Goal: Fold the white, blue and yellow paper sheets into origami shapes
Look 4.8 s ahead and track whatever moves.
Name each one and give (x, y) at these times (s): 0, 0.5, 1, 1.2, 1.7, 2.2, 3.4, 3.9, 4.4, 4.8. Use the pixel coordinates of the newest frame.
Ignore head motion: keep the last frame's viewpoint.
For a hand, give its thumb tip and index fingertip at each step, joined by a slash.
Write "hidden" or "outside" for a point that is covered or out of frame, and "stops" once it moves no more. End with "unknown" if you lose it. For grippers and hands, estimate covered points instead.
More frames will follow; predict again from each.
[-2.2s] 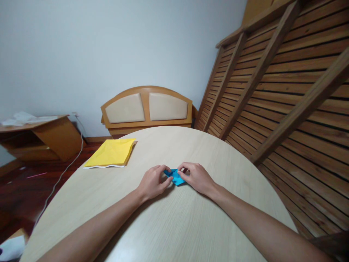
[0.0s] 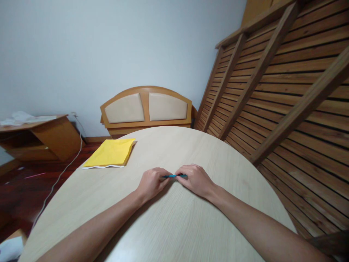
blue origami paper boat: (173, 176) (173, 177) (175, 173) (175, 175) (174, 178) (175, 176) (174, 178) (174, 171) (174, 168) (173, 168)
left hand: (171, 177)/(173, 178) (171, 178)/(171, 181) (171, 174)/(169, 177) (171, 178)/(171, 178) (171, 181)/(170, 181) (170, 180)/(170, 177) (172, 177)/(172, 178) (167, 172)/(169, 172) (164, 168)/(166, 167) (164, 169)/(166, 168)
right hand: (178, 177)/(174, 178) (175, 178)/(174, 177) (178, 176)/(177, 173) (179, 177)/(177, 174) (176, 181)/(174, 177) (180, 179)/(178, 176) (176, 177)/(175, 178) (182, 170)/(178, 170) (186, 169)/(182, 169) (187, 169)/(184, 171)

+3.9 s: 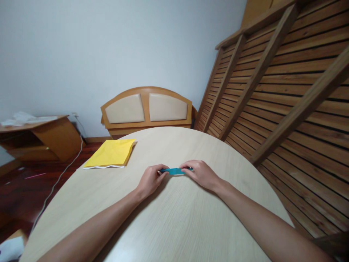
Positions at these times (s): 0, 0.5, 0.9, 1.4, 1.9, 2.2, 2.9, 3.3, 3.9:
blue origami paper boat: (175, 171) (174, 167) (174, 168) (177, 163) (206, 143) (212, 142) (214, 144) stops
left hand: (168, 172)/(170, 172) (165, 168)/(166, 167) (165, 169)/(167, 168) (165, 170)/(165, 161) (167, 175)/(167, 167) stops
right hand: (182, 170)/(179, 170) (186, 169)/(183, 169) (187, 169)/(184, 171) (191, 163)/(189, 165) (213, 147)/(212, 147) (219, 147)/(218, 147) (219, 149)/(220, 147) (210, 149)/(210, 144) (176, 185)/(172, 170)

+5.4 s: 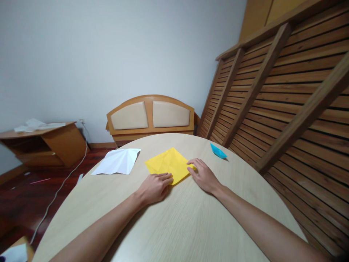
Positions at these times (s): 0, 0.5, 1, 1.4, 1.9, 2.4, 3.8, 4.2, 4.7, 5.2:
yellow paper sheet: (170, 165) (179, 182) (180, 187) (182, 191) (181, 189) (183, 189) (181, 189) (181, 189) (182, 189) (179, 187)
left hand: (169, 187)/(174, 183) (174, 186)/(177, 181) (179, 194)/(177, 175) (174, 186)/(170, 172) (174, 182)/(176, 169) (174, 182)/(172, 168) (170, 182)/(172, 168) (172, 183)/(174, 171) (170, 179)/(168, 168) (177, 186)/(175, 171)
right hand: (188, 168)/(186, 167) (183, 187)/(178, 175) (179, 183)/(177, 172) (176, 184)/(177, 170) (176, 184)/(175, 169) unknown

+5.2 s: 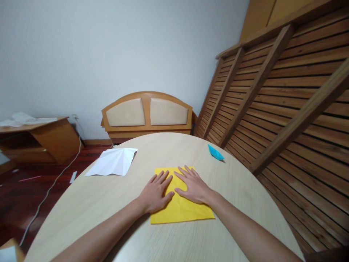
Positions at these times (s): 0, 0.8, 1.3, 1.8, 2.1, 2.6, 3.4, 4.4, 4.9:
yellow paper sheet: (177, 194) (175, 190) (175, 185) (175, 184) (174, 184) (173, 182) (175, 182) (175, 177) (173, 178)
left hand: (175, 192)/(173, 176) (172, 191)/(171, 175) (169, 189)/(170, 173) (171, 197)/(172, 179) (170, 196)/(172, 181) (170, 205)/(171, 182) (154, 200)/(163, 195) (157, 180)/(158, 181) (157, 177)/(156, 176)
right hand: (175, 190)/(174, 172) (176, 184)/(177, 170) (176, 194)/(175, 174) (180, 194)/(178, 175) (176, 200)/(173, 177) (184, 213)/(177, 181) (188, 204)/(181, 184) (193, 184)/(190, 184) (190, 177)/(190, 178)

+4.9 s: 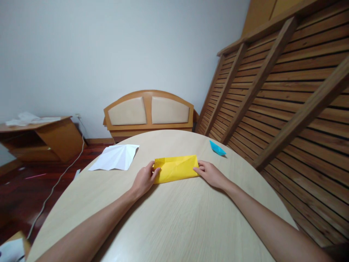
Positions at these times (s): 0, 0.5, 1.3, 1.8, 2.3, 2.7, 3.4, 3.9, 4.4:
yellow paper sheet: (176, 170) (179, 173) (178, 176) (179, 178) (178, 177) (179, 177) (179, 174) (180, 174) (181, 180)
left hand: (159, 168)/(158, 168) (170, 184)/(173, 169) (175, 193)/(177, 177) (173, 194)/(178, 180) (174, 193)/(179, 180) (175, 192)/(178, 180) (174, 195)/(176, 179) (168, 190)/(175, 180) (169, 182)/(176, 178)
right hand: (192, 168)/(192, 169) (193, 168)/(191, 162) (186, 177)/(184, 166) (180, 192)/(177, 173) (183, 190)/(179, 171) (183, 189)/(179, 173) (183, 181)/(181, 182) (192, 176)/(187, 179) (193, 177)/(190, 180)

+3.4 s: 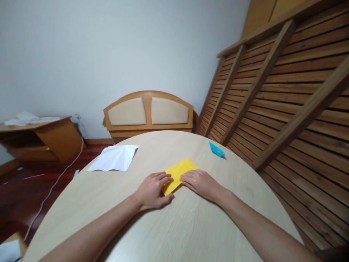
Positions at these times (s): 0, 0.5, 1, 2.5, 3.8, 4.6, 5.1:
yellow paper sheet: (177, 175) (178, 175) (179, 182) (180, 188) (178, 185) (179, 202) (177, 192)
left hand: (172, 197)/(174, 180) (166, 192)/(173, 182) (166, 184)/(174, 179) (161, 184)/(175, 178) (169, 173)/(170, 178) (174, 181)/(173, 187) (171, 175)/(168, 177)
right hand: (181, 183)/(179, 184) (190, 178)/(185, 181) (191, 179)/(188, 182) (193, 176)/(185, 177) (182, 168)/(181, 173) (176, 178)/(176, 184) (180, 175)/(179, 179)

